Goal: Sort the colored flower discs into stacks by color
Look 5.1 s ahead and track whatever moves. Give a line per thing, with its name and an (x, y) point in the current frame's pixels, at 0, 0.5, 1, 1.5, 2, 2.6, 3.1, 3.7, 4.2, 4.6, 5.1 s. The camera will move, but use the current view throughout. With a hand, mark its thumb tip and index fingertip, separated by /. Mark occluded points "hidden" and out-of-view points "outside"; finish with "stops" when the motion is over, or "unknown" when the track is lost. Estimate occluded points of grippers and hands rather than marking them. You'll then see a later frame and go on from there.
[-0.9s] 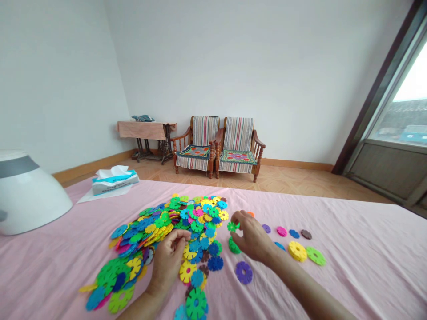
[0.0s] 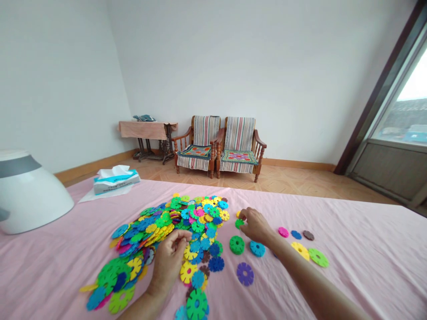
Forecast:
large green flower disc: (197, 304) (197, 304) (197, 304) (197, 304) (197, 307) (197, 311) (199, 309) (199, 317) (202, 319) (242, 236) (237, 243)
right hand: (245, 226)/(241, 221) (244, 227)/(240, 220) (234, 258)/(227, 256) outside/(191, 296) outside/(199, 296) outside/(198, 299) (198, 308)/(197, 297) (203, 302)/(202, 308) (213, 306)/(206, 305) (244, 242)/(238, 229) (241, 249)/(232, 232)

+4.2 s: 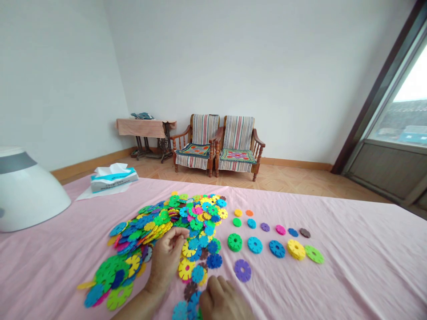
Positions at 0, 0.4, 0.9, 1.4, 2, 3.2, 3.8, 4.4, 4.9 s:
large green flower disc: (199, 315) (240, 233) (235, 240) (233, 241) (234, 241) (208, 248) (217, 282) (214, 291) (214, 291)
left hand: (185, 235)/(188, 234) (185, 235)/(189, 235) (185, 236)/(189, 235) (186, 235)/(189, 235) (184, 235)/(188, 235) (179, 232)/(177, 224) stops
right hand: (211, 302)/(204, 301) (241, 239)/(236, 227) (238, 246)/(230, 229) (231, 247)/(230, 225) (231, 244)/(230, 226) (217, 244)/(212, 249) (218, 300)/(216, 277) (221, 309)/(213, 278) unknown

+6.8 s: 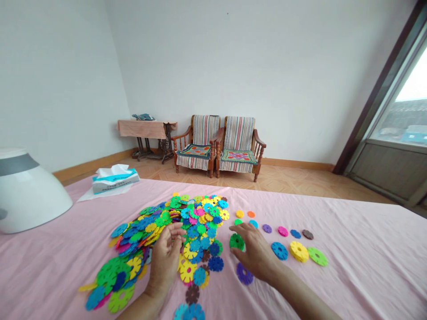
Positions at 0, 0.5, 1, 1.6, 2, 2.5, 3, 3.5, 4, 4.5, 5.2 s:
large blue flower disc: (194, 314) (194, 314) (194, 314) (192, 319) (192, 316) outside (247, 258) (282, 246) stops
right hand: (236, 250)/(230, 231) (235, 253)/(229, 230) (237, 285)/(229, 285) outside/(191, 303) (189, 311)/(192, 301) outside/(193, 305) (253, 256)/(251, 255) (281, 242)/(285, 242) (280, 242)/(282, 244) (277, 242)/(271, 242) (288, 258)/(273, 244)

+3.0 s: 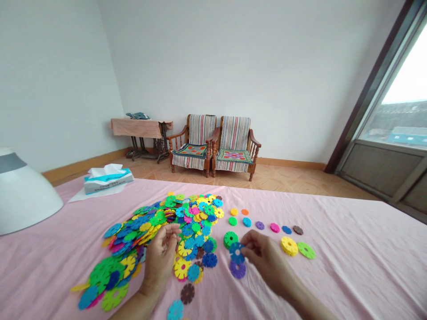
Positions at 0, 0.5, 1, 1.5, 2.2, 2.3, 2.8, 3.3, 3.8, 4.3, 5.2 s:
large blue flower disc: (238, 252) (272, 241) (271, 244) stops
small light blue flower disc: (193, 273) (193, 273) (193, 273) (193, 273) (193, 273) (193, 273) (193, 273) (193, 273) (194, 270) (230, 227) (247, 221)
right hand: (245, 252)/(243, 251) (273, 237)/(276, 238) (272, 238)/(273, 240) (268, 238)/(263, 238) (279, 252)/(265, 240) (278, 252)/(265, 241) (250, 278)/(244, 275) (214, 297)/(206, 285) (195, 281)/(193, 268) (228, 232)/(228, 227) (246, 222)/(246, 215)

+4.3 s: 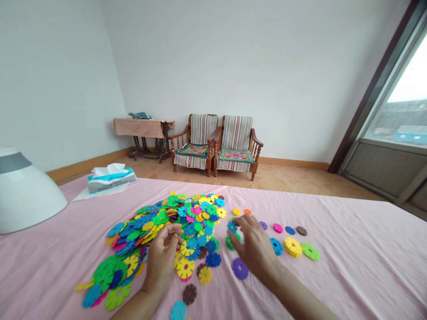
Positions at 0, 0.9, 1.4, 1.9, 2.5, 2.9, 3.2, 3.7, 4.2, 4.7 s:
small light blue flower disc: (232, 228) (249, 221) stops
small yellow flower disc: (205, 276) (205, 276) (205, 276) (205, 276) (205, 276) (205, 274) (205, 276) (204, 279) (215, 288) (216, 290)
right hand: (231, 232)/(231, 227) (248, 222)/(248, 215) (248, 223)/(247, 219) (247, 220)/(246, 216) (208, 288)/(204, 277) (207, 283)/(202, 273) (208, 287)/(205, 274) (215, 284)/(206, 277) (221, 282)/(213, 281) (220, 305)/(213, 284)

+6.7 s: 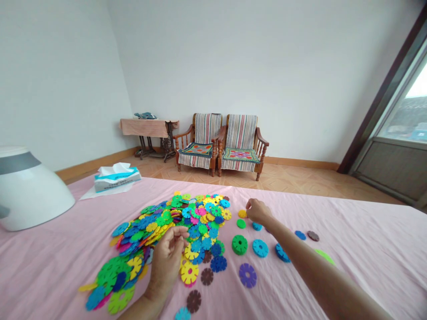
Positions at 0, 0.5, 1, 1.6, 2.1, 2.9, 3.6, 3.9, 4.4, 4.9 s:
small brown flower disc: (207, 276) (207, 276) (207, 276) (207, 276) (208, 276) (285, 228) (317, 232) stops
right hand: (245, 210)/(247, 208) (242, 210)/(246, 210) (239, 239)/(234, 242) (208, 280)/(205, 273) (213, 282)/(207, 273) (286, 225)/(283, 226) (317, 227)/(315, 231) (316, 227)/(313, 230) (316, 225)/(314, 228) (314, 223)/(312, 227)

